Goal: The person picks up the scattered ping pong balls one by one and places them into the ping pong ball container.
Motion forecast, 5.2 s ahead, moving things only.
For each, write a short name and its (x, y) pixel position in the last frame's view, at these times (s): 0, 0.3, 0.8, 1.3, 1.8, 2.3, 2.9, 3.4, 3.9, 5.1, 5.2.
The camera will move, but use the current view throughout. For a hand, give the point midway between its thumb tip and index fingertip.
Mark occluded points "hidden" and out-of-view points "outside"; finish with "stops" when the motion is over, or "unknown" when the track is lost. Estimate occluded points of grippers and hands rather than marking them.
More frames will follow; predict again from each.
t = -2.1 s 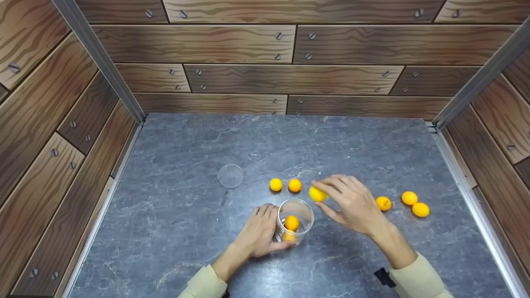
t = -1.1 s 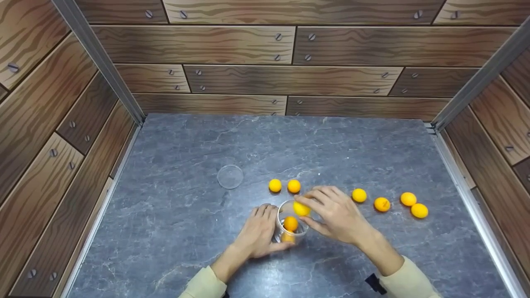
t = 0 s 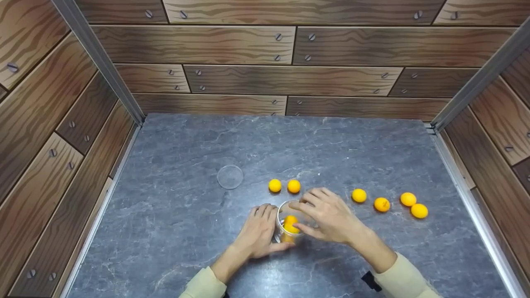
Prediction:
right hand: (298, 218) (301, 216) (314, 211) (328, 206) (341, 199) (353, 198) (362, 197) (362, 198) (361, 198) (357, 196) (356, 196)

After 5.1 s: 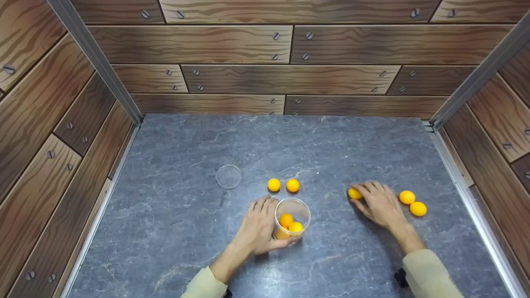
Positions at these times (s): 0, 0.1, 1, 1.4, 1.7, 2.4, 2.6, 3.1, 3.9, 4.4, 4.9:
orange ping pong ball: (354, 193) (354, 193) (342, 191) (338, 191) (334, 191) (323, 195) (320, 197) (310, 202) (294, 211) (292, 212) (284, 221)
right hand: (356, 195) (355, 194) (344, 193) (339, 193) (335, 194) (324, 198) (321, 200) (311, 206) (297, 214) stops

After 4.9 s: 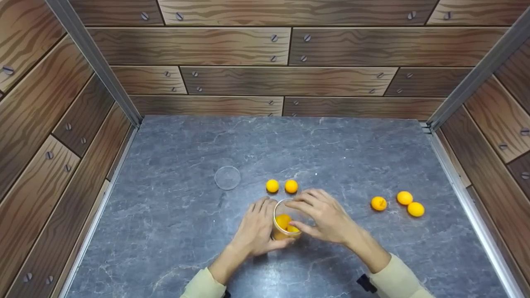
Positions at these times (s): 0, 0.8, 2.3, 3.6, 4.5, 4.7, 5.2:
right hand: (295, 216) (311, 217) (358, 207) (380, 206) stops

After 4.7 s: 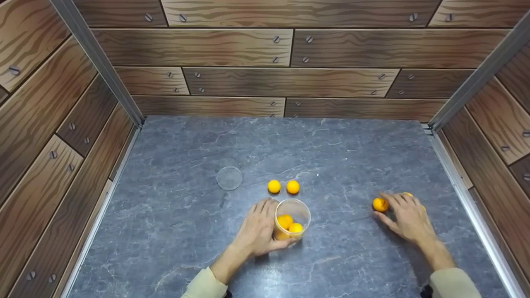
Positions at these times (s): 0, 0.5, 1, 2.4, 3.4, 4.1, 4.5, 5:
orange ping pong ball with logo: (380, 204) (379, 205) (378, 206) (355, 202) (341, 202) (330, 203) (321, 201) (310, 205)
right hand: (382, 206) (381, 207) (381, 208) (359, 204) (343, 205) (333, 205) (324, 205) (312, 208)

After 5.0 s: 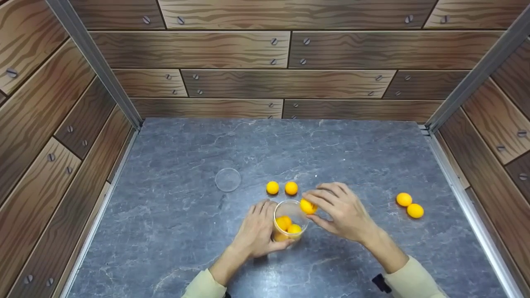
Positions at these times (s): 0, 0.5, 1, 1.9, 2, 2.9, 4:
orange ping pong ball with logo: (308, 206) (299, 211) (295, 214) (293, 229) stops
right hand: (311, 209) (302, 213) (299, 218) (298, 217) (299, 217) (318, 214) (353, 207)

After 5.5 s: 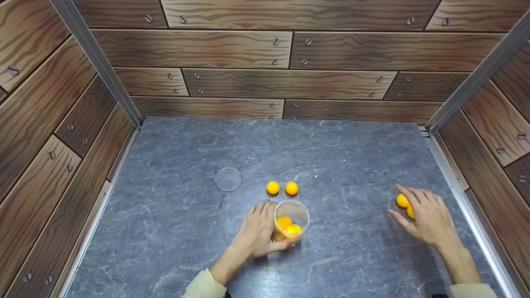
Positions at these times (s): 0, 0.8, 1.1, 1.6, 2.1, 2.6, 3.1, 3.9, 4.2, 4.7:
right hand: (396, 201) (409, 206) (413, 208) (415, 210) (414, 211) (415, 212) (416, 215) (413, 217) (411, 217) (403, 214)

